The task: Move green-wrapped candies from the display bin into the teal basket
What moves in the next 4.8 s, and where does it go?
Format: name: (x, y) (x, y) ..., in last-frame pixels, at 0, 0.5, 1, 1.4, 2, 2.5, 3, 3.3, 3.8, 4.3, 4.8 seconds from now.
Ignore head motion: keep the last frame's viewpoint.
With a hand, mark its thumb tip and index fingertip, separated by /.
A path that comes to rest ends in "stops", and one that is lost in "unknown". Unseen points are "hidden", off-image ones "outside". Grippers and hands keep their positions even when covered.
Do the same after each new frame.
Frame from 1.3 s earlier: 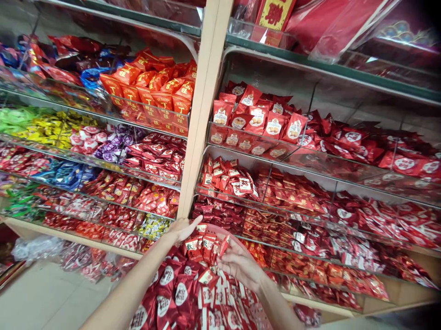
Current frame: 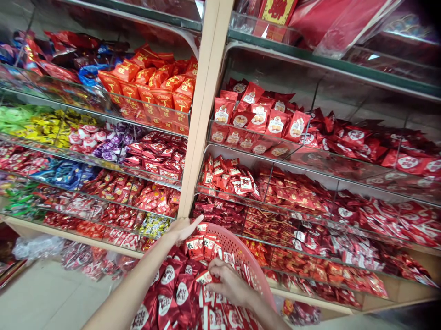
red candy packet with white label: (205, 277) (210, 275) (221, 260) (220, 267) (217, 277) hidden hidden hidden hidden hidden hidden
red candy packet with white label: hidden hidden hidden hidden hidden hidden hidden (217, 166) (214, 218) (207, 248) hidden
right hand: (206, 288)/(211, 286) (213, 264)/(222, 272) (221, 270)/(222, 251) (222, 270)/(221, 264) (221, 267)/(217, 271) (215, 212)/(210, 212) (207, 164)/(211, 161) (217, 158)/(214, 161) (223, 206)/(220, 209) (213, 238)/(215, 245) (210, 225)/(208, 222)

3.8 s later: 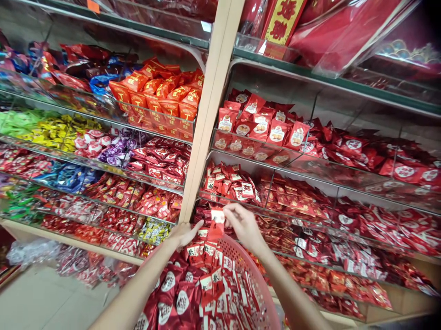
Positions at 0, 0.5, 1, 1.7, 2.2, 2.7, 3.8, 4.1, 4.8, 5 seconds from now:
red candy packet with white label: (216, 224) (209, 254) hidden hidden hidden hidden hidden hidden hidden hidden
red candy packet with white label: hidden hidden hidden hidden (211, 186) (217, 181) (218, 253) (217, 256) hidden hidden
right hand: (226, 212)/(223, 215) (215, 244)/(217, 252) (212, 231)/(210, 227) (210, 191)/(209, 179) (213, 190)/(209, 183) (218, 185)/(216, 181) (223, 244)/(222, 247) (221, 247)/(219, 250) (221, 237)/(219, 234) (216, 205)/(214, 208)

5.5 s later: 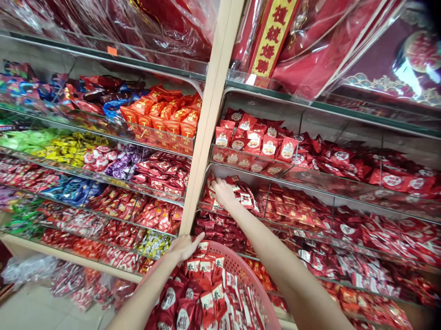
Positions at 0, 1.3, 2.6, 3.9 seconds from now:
pink plastic basket of candies: (207, 295) (208, 300) (208, 300) (207, 305)
red candy packet with white label: (212, 191) (219, 243) hidden hidden
red candy packet with white label: hidden hidden (214, 194) (209, 265)
right hand: (213, 191)/(212, 186) (226, 236)/(225, 241) (216, 195)/(212, 196) (218, 258)/(214, 263)

